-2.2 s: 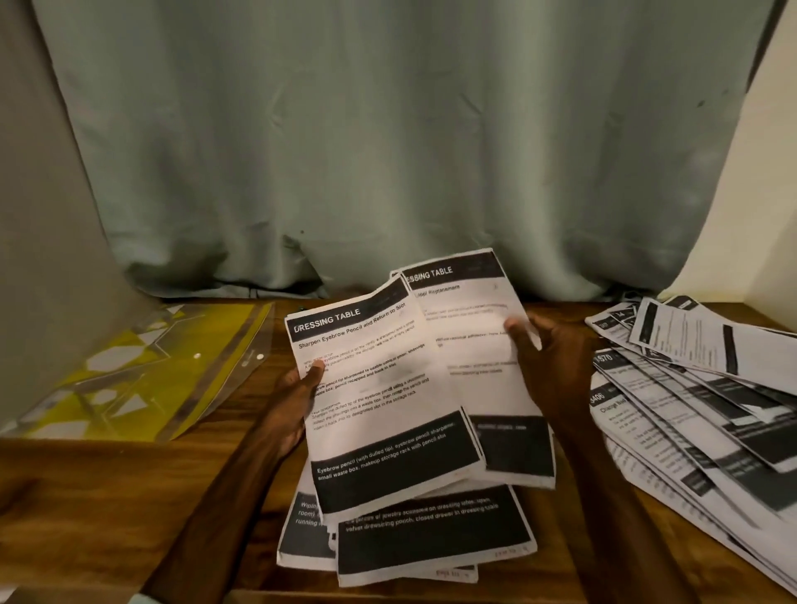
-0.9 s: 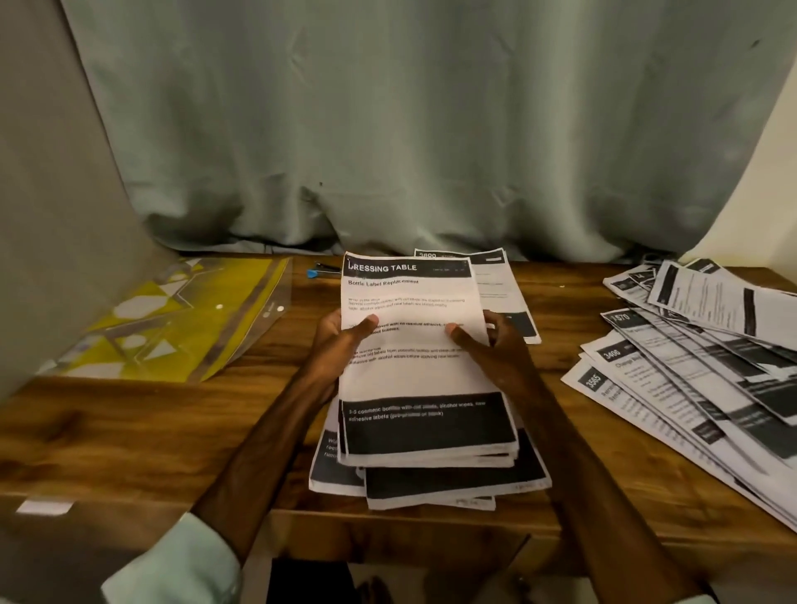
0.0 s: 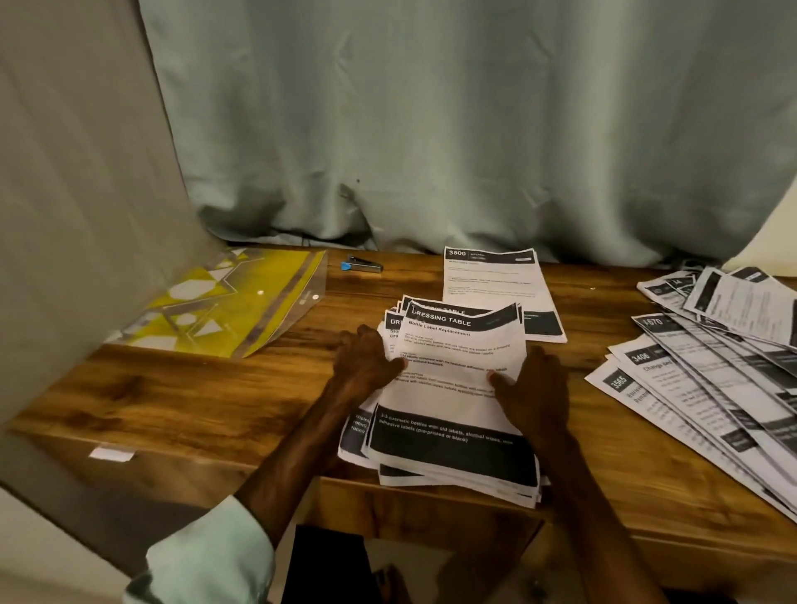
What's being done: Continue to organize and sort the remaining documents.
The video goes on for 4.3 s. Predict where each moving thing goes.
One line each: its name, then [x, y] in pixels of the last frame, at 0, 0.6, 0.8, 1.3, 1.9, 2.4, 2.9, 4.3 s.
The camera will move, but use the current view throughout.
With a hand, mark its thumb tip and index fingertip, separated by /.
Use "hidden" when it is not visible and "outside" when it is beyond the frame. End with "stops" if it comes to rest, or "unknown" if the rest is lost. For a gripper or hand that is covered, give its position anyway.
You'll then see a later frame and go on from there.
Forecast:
stack of Dressing Table sheets: [451, 396] [452, 386] [460, 343] [494, 277] [490, 283] [490, 286] [492, 287] [496, 322]
left hand: [405, 361]/[374, 338] [427, 345]/[424, 336] [429, 306]/[428, 295] [455, 244]/[441, 233] [434, 186]/[436, 196] [422, 155]/[434, 192] [445, 146]/[446, 167] [467, 250]/[463, 250]
right hand: [489, 373]/[523, 356] [477, 368]/[504, 351] [495, 328]/[501, 315] [540, 253]/[554, 240] [551, 228]/[570, 213] [600, 176]/[580, 176] [625, 145]/[580, 179] [540, 287]/[554, 272]

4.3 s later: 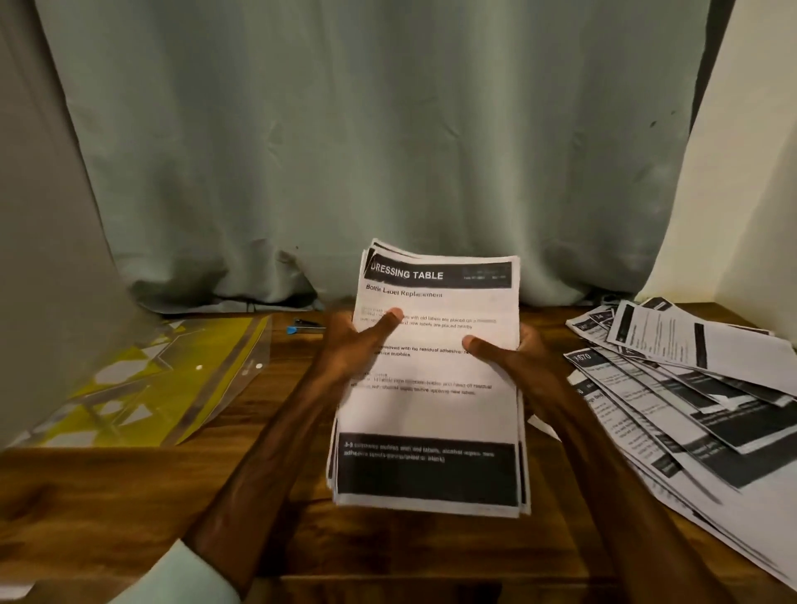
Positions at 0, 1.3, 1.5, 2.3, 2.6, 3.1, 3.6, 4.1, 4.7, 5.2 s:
stack of Dressing Table sheets: [432, 380] [433, 468] [428, 466] [429, 465] [430, 469] [433, 466] [438, 473] [438, 460] stops
left hand: [398, 314]/[395, 313] [439, 347]/[432, 347] [438, 348]/[433, 348] [445, 354]/[440, 331] [443, 352]/[436, 339] [439, 350]/[431, 354] [439, 364]/[426, 333] [442, 362]/[430, 358] [443, 358]/[437, 332] [442, 357]/[439, 351]
right hand: [468, 342]/[478, 327] [445, 401]/[450, 393] [444, 402]/[447, 395] [443, 402]/[448, 395] [441, 402]/[446, 394] [446, 400]/[451, 392] [447, 412]/[449, 400] [452, 395]/[456, 386] [453, 402]/[452, 388] [455, 396]/[457, 393]

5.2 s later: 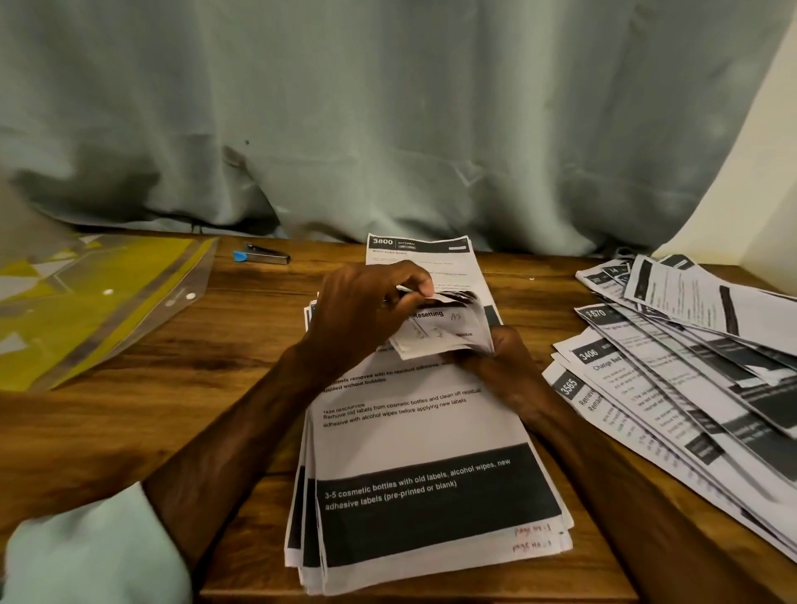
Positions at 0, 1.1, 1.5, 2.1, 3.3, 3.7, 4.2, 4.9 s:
left hand: [432, 291]/[428, 284] [429, 298]/[432, 274] [430, 317]/[427, 306] [426, 303]/[425, 283] [432, 320]/[417, 311] [436, 307]/[426, 272] [423, 308]/[426, 299] [435, 306]/[423, 286]

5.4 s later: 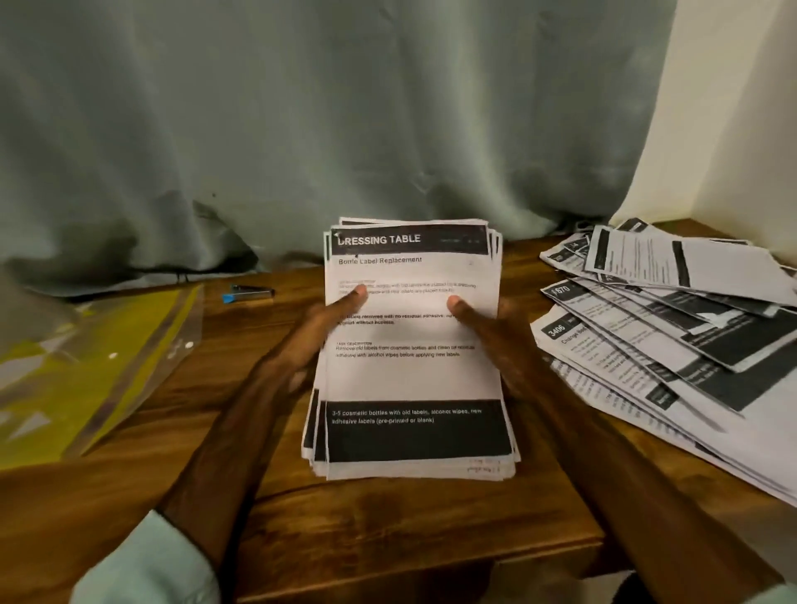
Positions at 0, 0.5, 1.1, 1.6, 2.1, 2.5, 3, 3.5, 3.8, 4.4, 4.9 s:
stack of Dressing Table sheets: [411, 346] [412, 234] [407, 290] [411, 294] [416, 293] [410, 298] [413, 285] [296, 383] [283, 399] [294, 378] [298, 379]
left hand: [366, 297]/[374, 296] [353, 213]/[346, 200] [298, 112]/[323, 169] [300, 151]/[323, 166] [348, 204]/[316, 177] [330, 229]/[347, 238] [361, 315]/[361, 315] [250, 371]/[226, 342] [235, 389]/[218, 366] [247, 369]/[220, 338] [290, 382]/[263, 344]
right hand: [452, 297]/[454, 295] [476, 223]/[480, 208] [459, 190]/[463, 180] [487, 134]/[475, 162] [490, 131]/[482, 170] [446, 258]/[455, 245] [440, 312]/[457, 302] [338, 376]/[339, 362] [338, 398]/[344, 389] [342, 369]/[356, 356] [382, 375]/[385, 377]

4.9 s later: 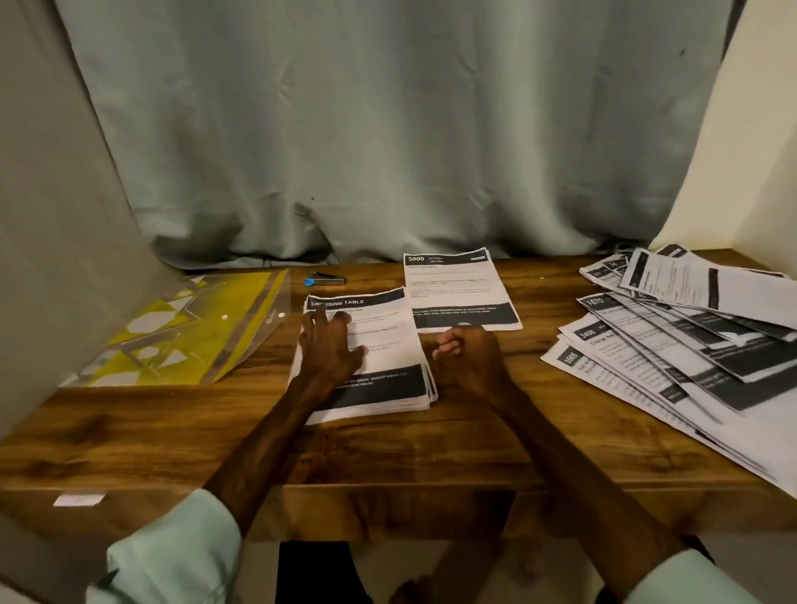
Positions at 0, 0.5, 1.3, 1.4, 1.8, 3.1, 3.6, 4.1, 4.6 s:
loose pile of numbered sheets: [685, 357] [685, 357] [703, 347] [693, 351] [671, 358] [684, 393] [656, 383] [651, 374] [639, 370]
Prepare bedtime environment sheet: [711, 285] [711, 285] [711, 285] [711, 285] [715, 288] [692, 357] [668, 346] [654, 345] [649, 337]
left hand: [366, 349]/[347, 318] [552, 365]/[556, 354] [625, 378]/[616, 346] [622, 373]/[617, 342] [656, 369]/[615, 328] [642, 375]/[603, 329] unknown
right hand: [439, 352]/[441, 353] [596, 383]/[589, 373] [646, 376]/[655, 372] [667, 339]/[671, 347] [690, 289]/[718, 276] [682, 328]/[728, 330] [664, 317]/[709, 325] [668, 314]/[729, 307] [703, 296]/[710, 309]

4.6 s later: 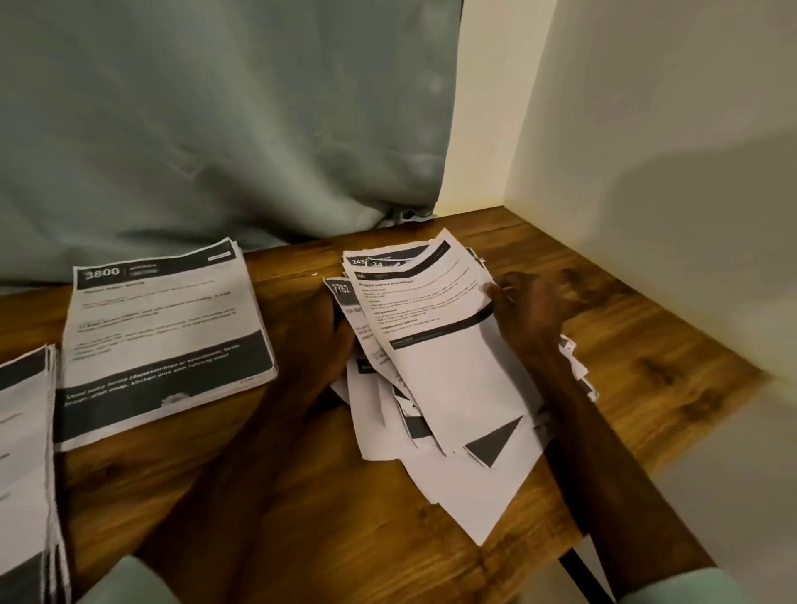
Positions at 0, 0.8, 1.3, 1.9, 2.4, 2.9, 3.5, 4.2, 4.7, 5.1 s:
loose pile of numbered sheets: [430, 417] [463, 446] stops
Prepare bedtime environment sheet: [442, 334] [426, 290] [423, 297] [385, 290] [309, 269] [304, 264] [323, 271] [339, 305] [345, 307] [351, 316]
2762 Wipe Wall Tiles sheet: hidden [491, 408] [491, 408] [491, 408] [454, 359] [447, 362] [460, 287] [490, 249] [493, 239] [489, 241]
left hand: [345, 311]/[335, 292] [371, 284]/[326, 258] [360, 292]/[352, 270] [327, 283]/[326, 270] [262, 269]/[266, 250] [257, 268]/[264, 247] [269, 274]/[274, 253] [286, 285]/[285, 261] [290, 287]/[292, 263] [296, 289]/[297, 266]
right hand: [485, 278]/[494, 289] [502, 257]/[500, 249] [497, 262]/[496, 255] [535, 245]/[499, 256] [448, 307]/[472, 287] [435, 325]/[464, 295] [501, 271]/[494, 262] [534, 261]/[528, 255] stops

